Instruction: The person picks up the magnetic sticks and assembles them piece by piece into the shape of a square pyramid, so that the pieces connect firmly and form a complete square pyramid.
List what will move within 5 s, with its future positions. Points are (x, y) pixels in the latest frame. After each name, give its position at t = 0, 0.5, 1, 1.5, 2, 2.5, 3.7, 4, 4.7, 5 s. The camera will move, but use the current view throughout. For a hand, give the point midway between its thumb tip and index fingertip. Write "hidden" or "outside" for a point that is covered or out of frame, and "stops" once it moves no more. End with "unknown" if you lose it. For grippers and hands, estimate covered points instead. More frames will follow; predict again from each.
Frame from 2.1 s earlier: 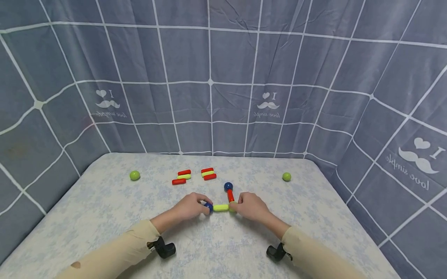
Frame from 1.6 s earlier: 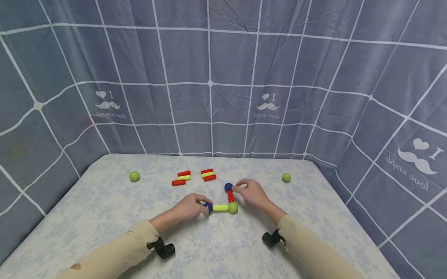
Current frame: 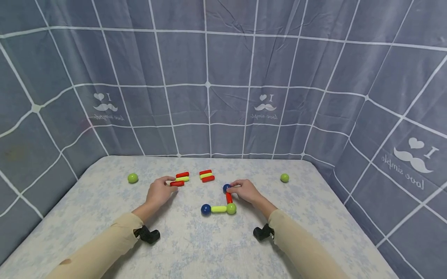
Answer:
red magnetic stick: (177, 184) (178, 184) (182, 186) (197, 186) (211, 187) (217, 188) stops
left hand: (173, 184) (172, 186) (177, 187) (193, 187) (207, 189) (212, 190) (180, 180) (169, 177) (144, 176) (135, 175)

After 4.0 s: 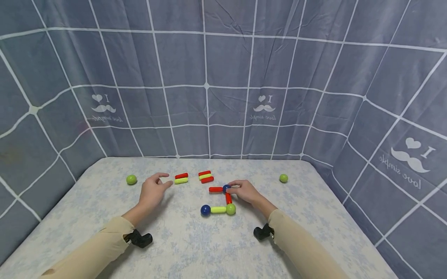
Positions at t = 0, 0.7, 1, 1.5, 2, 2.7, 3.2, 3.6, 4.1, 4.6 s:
green magnetic ball: (131, 180) (131, 180) (131, 180) (131, 180) (130, 180) (136, 181) (156, 181) (174, 183) (192, 187) (204, 189)
left hand: (168, 178) (143, 178) (134, 176) (128, 177) (126, 179) (133, 180) (154, 180) (173, 182) (191, 187) (203, 189)

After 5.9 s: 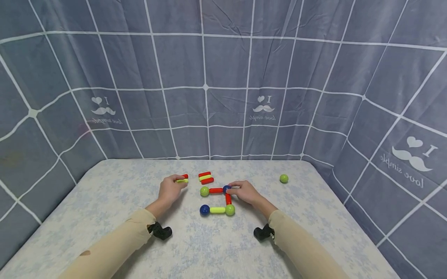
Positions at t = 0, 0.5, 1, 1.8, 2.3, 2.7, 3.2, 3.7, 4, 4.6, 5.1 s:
yellow-green magnetic stick: (182, 181) (182, 181) (184, 183) (189, 188) (192, 193) (197, 197) (199, 198) (203, 199) stops
left hand: (183, 181) (179, 182) (180, 186) (185, 191) (190, 196) (194, 200) (196, 200) (200, 202) stops

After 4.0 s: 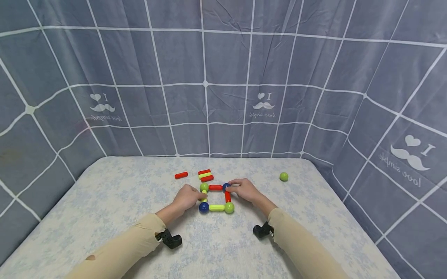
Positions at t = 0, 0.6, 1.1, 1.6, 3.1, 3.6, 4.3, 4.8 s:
red magnetic stick: (181, 175) (181, 175) (181, 175) (185, 174) (183, 175) (187, 174) (196, 182) (205, 192)
left hand: (201, 200) (200, 202) (201, 200) (188, 179) (177, 179) (182, 178) (192, 184) (202, 194)

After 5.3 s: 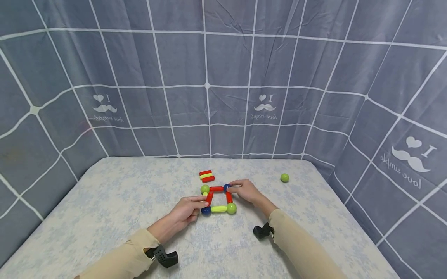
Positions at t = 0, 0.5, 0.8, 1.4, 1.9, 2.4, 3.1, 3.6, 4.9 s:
red magnetic stick: (217, 188) (217, 188) (217, 188) (217, 188) (217, 188) (217, 188) (217, 188) (217, 188) (226, 191)
green magnetic ball: (205, 189) (205, 189) (205, 189) (205, 189) (205, 189) (205, 189) (205, 189) (205, 189) (218, 183)
red magnetic stick: (210, 198) (208, 199) (208, 200) (206, 201) (206, 201) (206, 201) (206, 201) (206, 201) (203, 188)
left hand: (206, 201) (206, 202) (207, 202) (204, 205) (197, 185) (203, 179) (205, 179) (201, 181) (202, 198)
right hand: (225, 188) (225, 188) (225, 188) (225, 187) (225, 188) (225, 188) (225, 188) (224, 188) (232, 200)

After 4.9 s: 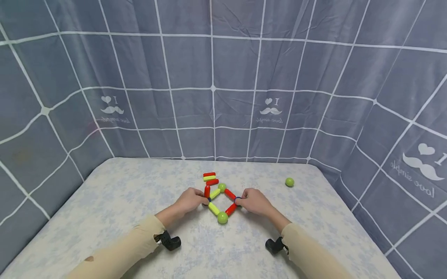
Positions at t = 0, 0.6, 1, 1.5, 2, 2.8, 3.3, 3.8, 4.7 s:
magnetic stick and ball assembly: (215, 210) (210, 204) stops
green magnetic ball: (222, 187) (232, 190) stops
red magnetic stick: (212, 182) (212, 182) (212, 182) (214, 182) (212, 182) (201, 179) (205, 187) (209, 200) (208, 203)
left hand: (206, 201) (207, 189) (206, 181) (206, 184) (203, 186) (198, 181) (202, 190) (207, 202) (208, 208)
right hand: (237, 204) (234, 195) (227, 190) stops

